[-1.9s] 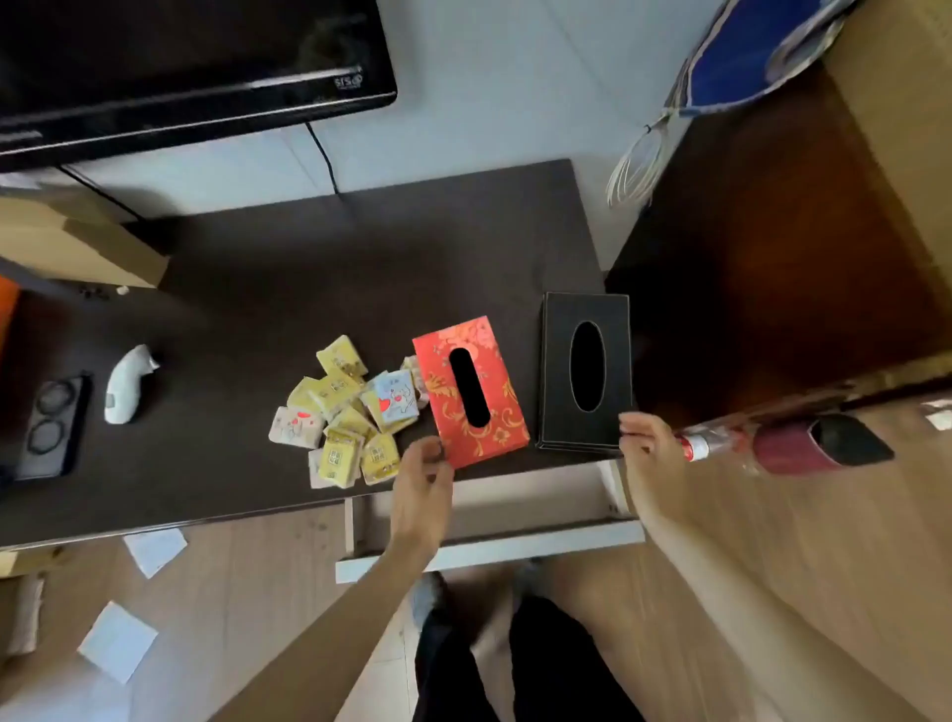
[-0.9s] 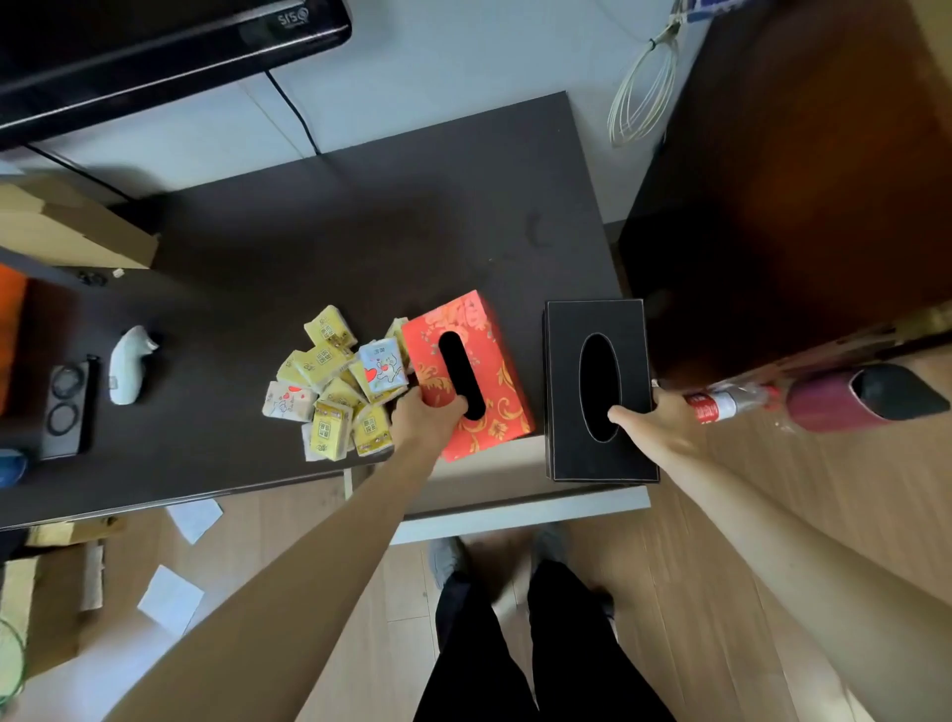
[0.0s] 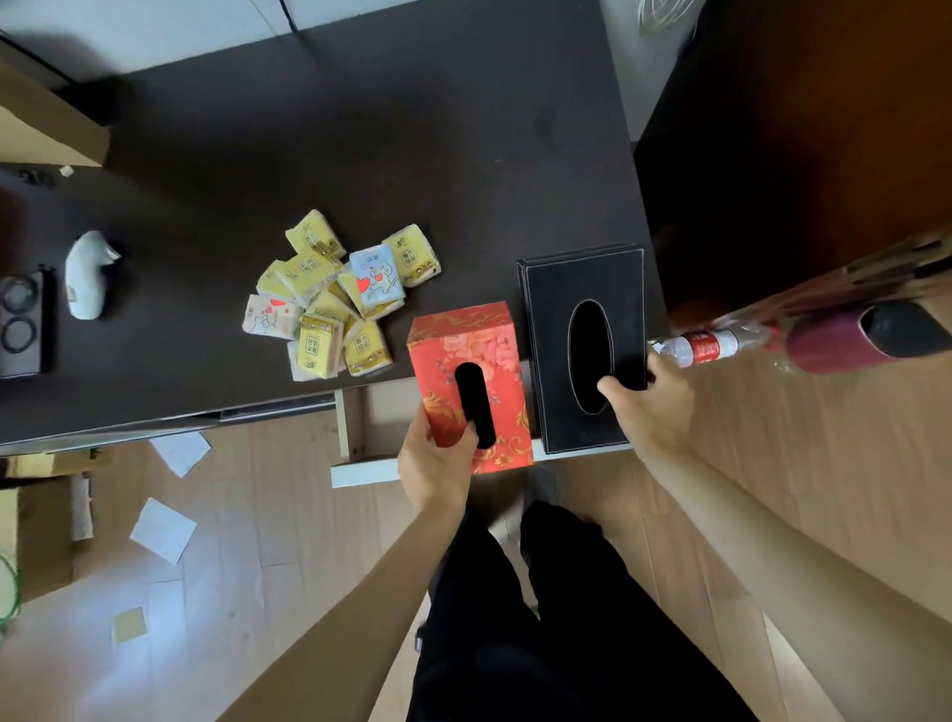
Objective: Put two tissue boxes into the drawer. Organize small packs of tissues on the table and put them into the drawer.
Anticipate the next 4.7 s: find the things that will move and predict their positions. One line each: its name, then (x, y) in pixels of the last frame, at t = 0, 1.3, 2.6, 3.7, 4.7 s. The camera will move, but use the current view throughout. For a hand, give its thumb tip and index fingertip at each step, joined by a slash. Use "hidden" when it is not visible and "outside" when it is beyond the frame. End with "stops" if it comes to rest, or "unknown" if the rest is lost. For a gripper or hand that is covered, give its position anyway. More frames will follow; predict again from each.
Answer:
red floral tissue box: (472, 395) (462, 487) (510, 485) (510, 493) (510, 493)
black leather tissue box: (588, 354) (562, 456) (591, 455) (579, 457) (579, 457)
yellow tissue pack: (317, 345) (317, 345) (317, 345) (313, 345) (386, 432)
yellow tissue pack: (412, 255) (412, 255) (412, 255) (412, 255) (464, 313)
left hand: (473, 421)/(453, 416) (461, 507)/(438, 491) (508, 487)/(471, 470) (326, 347)/(302, 321) (398, 442)/(379, 401)
right hand: (603, 382)/(619, 376) (577, 479)/(601, 480) (612, 472)/(618, 403) (424, 290)/(412, 245) (458, 345)/(458, 287)

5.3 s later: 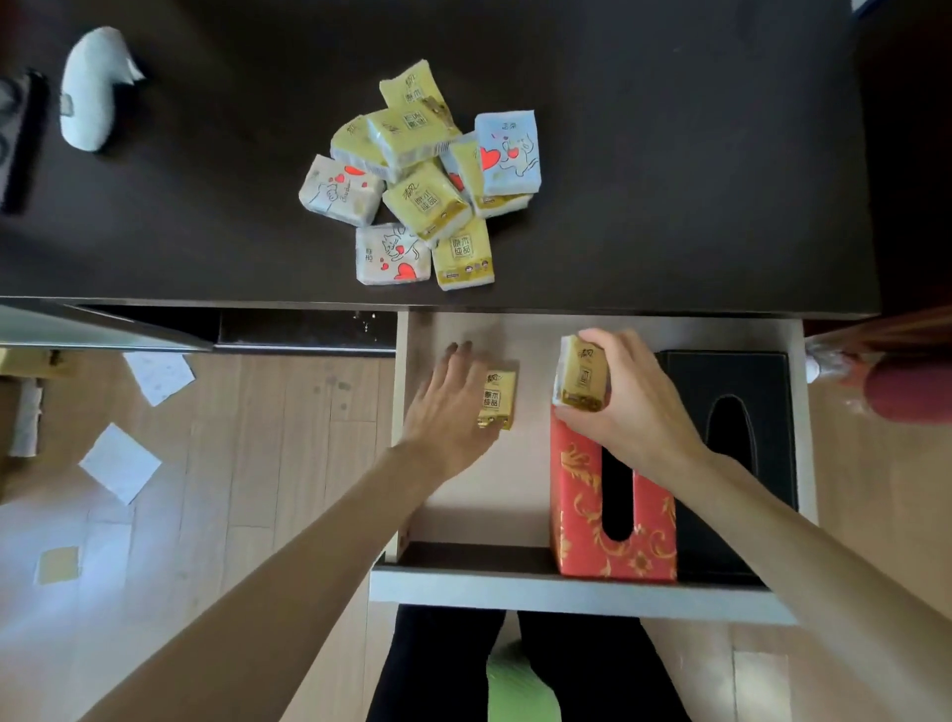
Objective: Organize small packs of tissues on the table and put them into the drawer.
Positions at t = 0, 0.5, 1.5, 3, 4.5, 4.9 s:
yellow tissue pack: (495, 399) (477, 386) (484, 395) (480, 414) stops
yellow tissue pack: (582, 374) (527, 381) (526, 399) (511, 439) stops
yellow tissue pack: (427, 201) (427, 201) (427, 201) (451, 208) (478, 444) (474, 451)
yellow tissue pack: (463, 253) (463, 253) (463, 253) (513, 268) (521, 436) (527, 451)
left hand: (491, 425)/(485, 363) (472, 410)/(465, 365) (483, 415)/(488, 352) (441, 271)/(434, 213) (482, 495)/(460, 460) (486, 493)/(474, 451)
right hand: (554, 404)/(581, 334) (510, 418)/(518, 339) (516, 431)/(515, 341) (526, 331)/(525, 283) (505, 491)/(530, 451) (501, 487)/(524, 444)

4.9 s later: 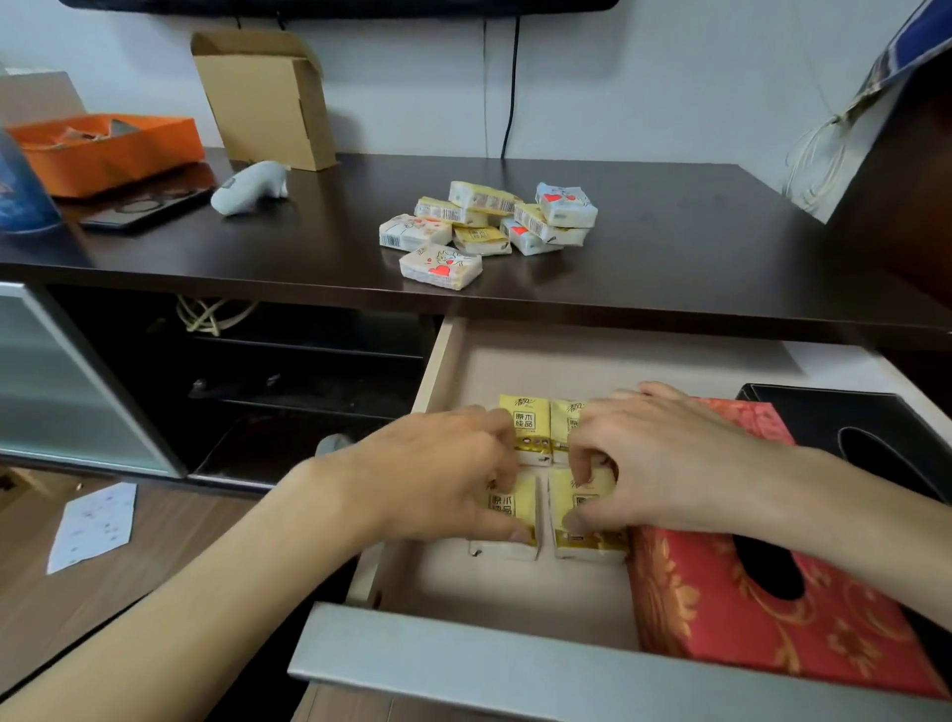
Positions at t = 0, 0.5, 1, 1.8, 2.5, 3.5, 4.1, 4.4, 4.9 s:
yellow tissue pack: (507, 514) (515, 499) (524, 496) stops
yellow tissue pack: (482, 198) (482, 198) (482, 198) (482, 198) (503, 201) (575, 277) (528, 506) (526, 579) (520, 590)
yellow tissue pack: (544, 226) (544, 226) (544, 226) (544, 226) (542, 215) (640, 277) (609, 486) (614, 579) (593, 600)
blue cartoon tissue pack: (565, 205) (565, 205) (565, 205) (566, 191) (629, 238) stops
left hand: (531, 534)/(512, 487) (516, 504)/(518, 438) (532, 504)/(529, 424) (485, 288)/(492, 288) (502, 208)/(496, 196) (596, 290)/(561, 256) (542, 564)/(569, 446) (558, 620)/(569, 533) (519, 597)/(548, 549)
right hand: (556, 523)/(585, 473) (570, 535)/(600, 461) (582, 515)/(599, 462) (557, 192)/(597, 165) (526, 229)/(553, 207) (628, 303)/(633, 275) (606, 556)/(594, 453) (618, 632)/(586, 561) (587, 596)/(608, 595)

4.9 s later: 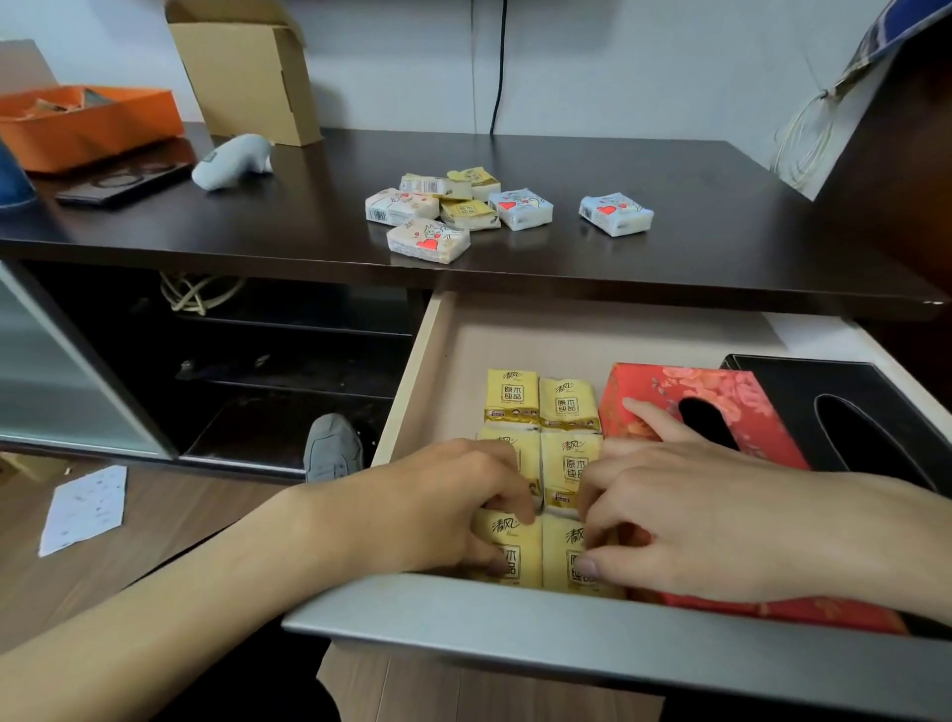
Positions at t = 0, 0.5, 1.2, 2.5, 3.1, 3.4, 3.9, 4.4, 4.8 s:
yellow tissue pack: (433, 186) (433, 186) (433, 186) (543, 212) (541, 285) (519, 380) (511, 390) stops
yellow tissue pack: (470, 214) (470, 214) (470, 214) (616, 246) (612, 268) (580, 357) (569, 384) (571, 401) (568, 397)
left hand: (507, 559)/(535, 513) (530, 392)/(534, 358) (524, 379)/(528, 367) (546, 224)/(524, 181) (535, 322)/(548, 226) (509, 411)/(537, 318) (508, 428)/(525, 332) (512, 420)/(529, 338) (529, 392)/(535, 321)
right hand: (570, 553)/(592, 555) (573, 387)/(553, 379) (570, 369)/(543, 380) (633, 257)/(632, 270) (611, 295)/(602, 230) (559, 392)/(567, 327) (563, 425)/(560, 348) (581, 430)/(552, 374) (573, 348)/(566, 329)

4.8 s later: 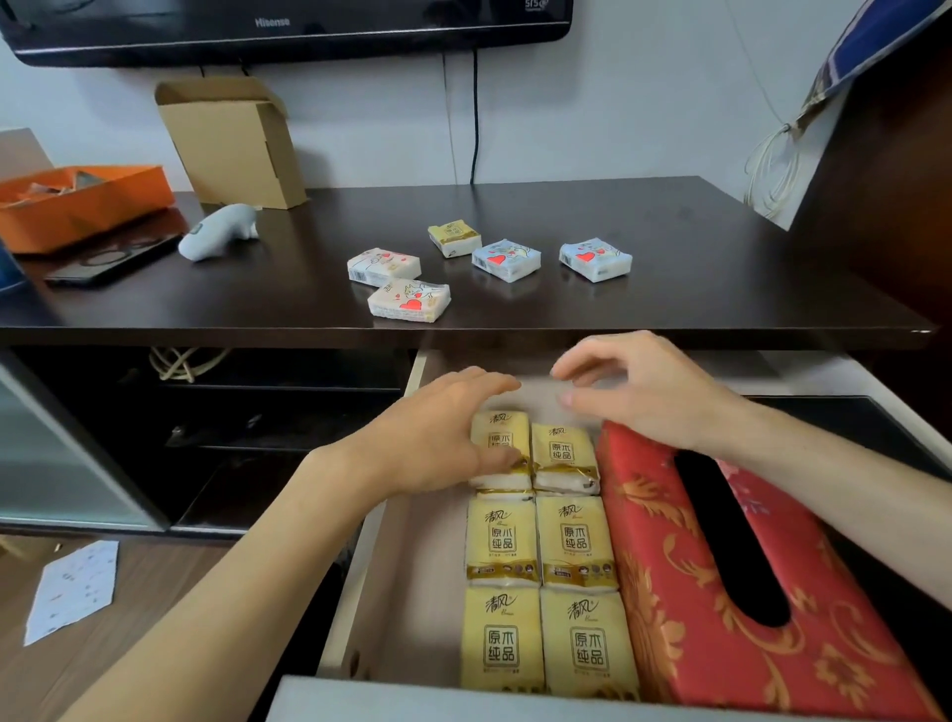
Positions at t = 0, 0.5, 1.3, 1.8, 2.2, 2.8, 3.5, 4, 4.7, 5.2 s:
blue cartoon tissue pack: (595, 259) (588, 259) (588, 275) (574, 378) (582, 506) (577, 537) (572, 526) stops
blue cartoon tissue pack: (506, 259) (522, 261) (524, 277) (506, 516) (508, 537) (506, 537) (504, 526) stops
pink cartoon tissue pack: (384, 268) (384, 268) (384, 268) (384, 268) (384, 268) (384, 268) (384, 266) (455, 295) (473, 462) (482, 513)
pink cartoon tissue pack: (409, 299) (409, 299) (409, 299) (409, 299) (409, 299) (409, 299) (410, 298) (519, 300) (582, 396) (585, 480)
left hand: (519, 452)/(521, 376) (532, 283)/(513, 249) (555, 301)/(528, 258) (507, 566)/(537, 479) (511, 589)/(527, 512) (527, 559)/(522, 505) (363, 281)/(359, 252) (446, 304)/(436, 289) (467, 524)/(495, 426) unknown
right hand: (560, 404)/(552, 384) (584, 279)/(585, 257) (578, 298)/(586, 249) (563, 418)/(571, 360) (578, 568)/(569, 491) (548, 529)/(557, 514) (417, 316)/(420, 296) (507, 341)/(533, 310) (540, 431)/(563, 393) unknown

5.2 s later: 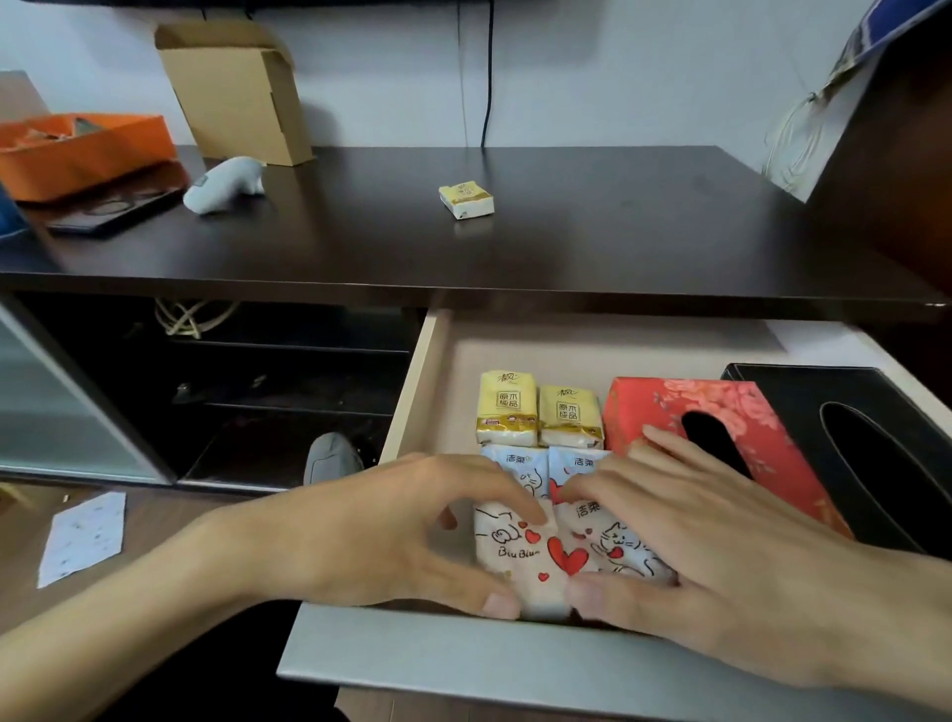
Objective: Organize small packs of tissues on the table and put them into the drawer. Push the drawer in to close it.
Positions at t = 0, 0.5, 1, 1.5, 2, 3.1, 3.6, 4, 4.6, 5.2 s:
drawer with silver front edge: (669, 484) (669, 484) (669, 484) (669, 484) (669, 484) (669, 484) (669, 484) (669, 484) (664, 420) (643, 353)
yellow tissue pack: (467, 199) (467, 199) (467, 199) (467, 199) (454, 196) (563, 399) (585, 395) stops
pink cartoon tissue pack: (492, 466) (499, 516) (506, 567) stops
pink cartoon tissue pack: (597, 434) (596, 512) (594, 585) (593, 572) stops

